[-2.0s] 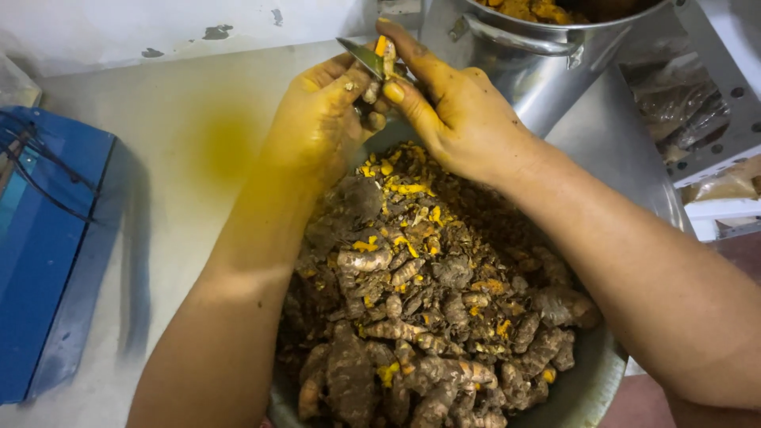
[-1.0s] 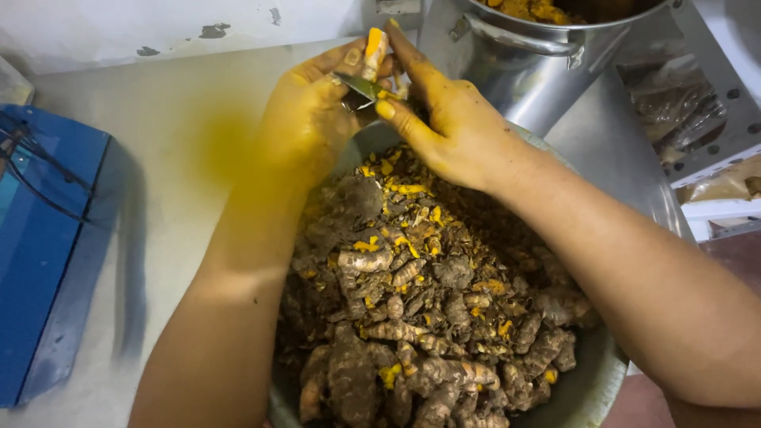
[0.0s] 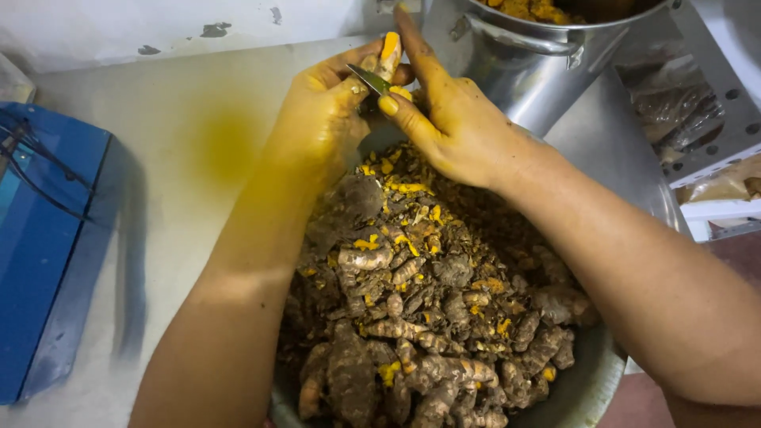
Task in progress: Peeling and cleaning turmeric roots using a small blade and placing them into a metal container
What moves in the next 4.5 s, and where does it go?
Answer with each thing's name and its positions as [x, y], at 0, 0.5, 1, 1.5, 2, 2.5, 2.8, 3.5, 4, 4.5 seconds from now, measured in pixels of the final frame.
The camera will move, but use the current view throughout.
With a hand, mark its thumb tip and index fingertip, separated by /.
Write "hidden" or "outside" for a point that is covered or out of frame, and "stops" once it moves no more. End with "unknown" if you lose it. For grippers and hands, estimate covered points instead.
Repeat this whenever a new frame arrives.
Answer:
small knife blade: [371, 80] [385, 54] [389, 50] [407, 27] [396, 42] [409, 48] [406, 45] [382, 82] [386, 75] [401, 62]
small partly peeled turmeric root: [386, 61] [394, 64] [396, 67] [395, 74] [386, 79] [371, 63] [362, 65] [377, 62] [389, 61] [390, 65]
left hand: [379, 77]/[389, 47] [387, 74]/[403, 55] [386, 76]/[400, 56] [382, 75]/[404, 58] [375, 72]/[393, 64] [377, 69]/[376, 51] [373, 74]/[358, 62] [366, 68]/[386, 48] [377, 81]/[397, 49] [383, 74]/[394, 60]
right hand: [388, 101]/[403, 8] [397, 78]/[399, 34] [401, 79]/[401, 16] [423, 56]/[410, 16] [410, 70]/[396, 35] [411, 77]/[417, 64] [414, 74]/[405, 53] [399, 99]/[400, 25] [397, 94]/[408, 13] [403, 80]/[407, 34]

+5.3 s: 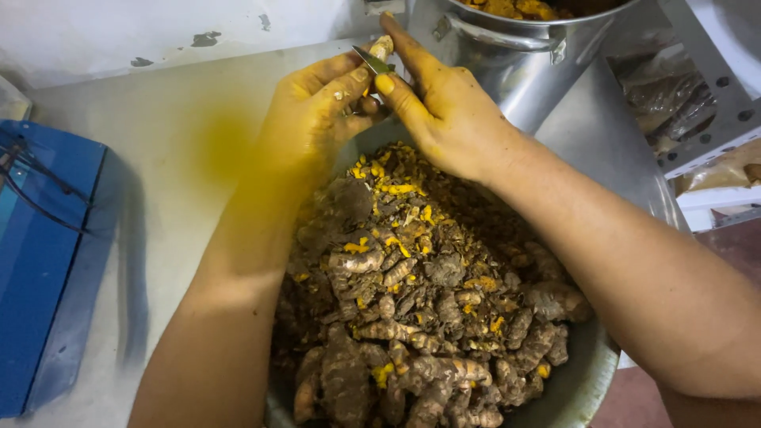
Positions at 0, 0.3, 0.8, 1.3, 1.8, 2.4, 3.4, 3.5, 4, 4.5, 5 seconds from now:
small knife blade: [373, 62] [386, 41] [375, 58] [384, 51] [380, 47] [379, 51] [381, 38] [384, 37] [383, 58] [377, 49] [389, 29]
left hand: [367, 77]/[381, 55] [372, 79]/[378, 58] [377, 72]/[388, 53] [373, 79]/[376, 55] [374, 77]/[373, 54] [380, 83]/[373, 57] [384, 82]/[377, 55] [378, 75]/[373, 55] [368, 69]/[381, 51] [369, 73]/[380, 54] [380, 78]/[380, 53]
right hand: [384, 85]/[386, 17] [393, 66]/[385, 34] [385, 79]/[384, 14] [391, 71]/[384, 22] [391, 69]/[382, 29] [391, 72]/[378, 35] [393, 65]/[382, 43] [396, 64]/[382, 40] [387, 70]/[385, 22] [391, 77]/[384, 16] [400, 55]/[382, 47]

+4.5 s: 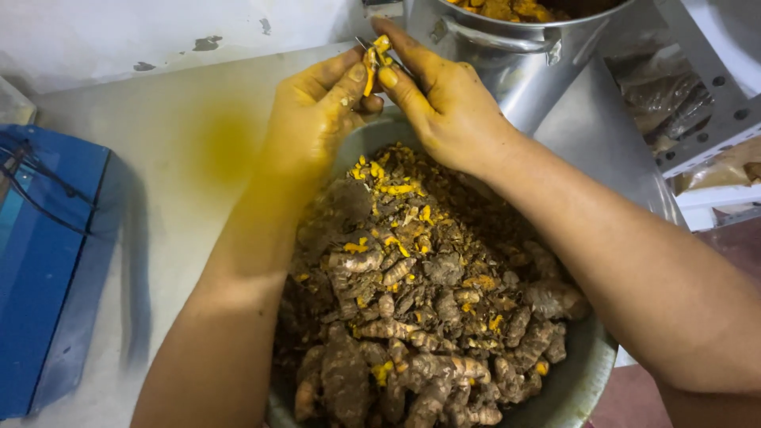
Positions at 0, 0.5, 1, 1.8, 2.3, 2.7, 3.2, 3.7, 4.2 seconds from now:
small knife blade: [371, 51] [383, 32] [368, 64] [369, 63] [369, 49] [393, 41] [372, 59] [364, 69] [380, 51]
left hand: [364, 75]/[375, 57] [374, 79]/[375, 56] [362, 72]/[373, 64] [361, 72]/[366, 86] [358, 74]/[374, 71] [359, 69]/[371, 52] [362, 72]/[376, 74] [354, 67]/[371, 61] [362, 71]/[377, 60]
right hand: [385, 78]/[378, 19] [393, 57]/[376, 49] [379, 84]/[380, 13] [384, 84]/[378, 29] [383, 78]/[376, 26] [400, 61]/[391, 23] [383, 83]/[373, 27] [377, 88]/[375, 22] [383, 73]/[377, 14]

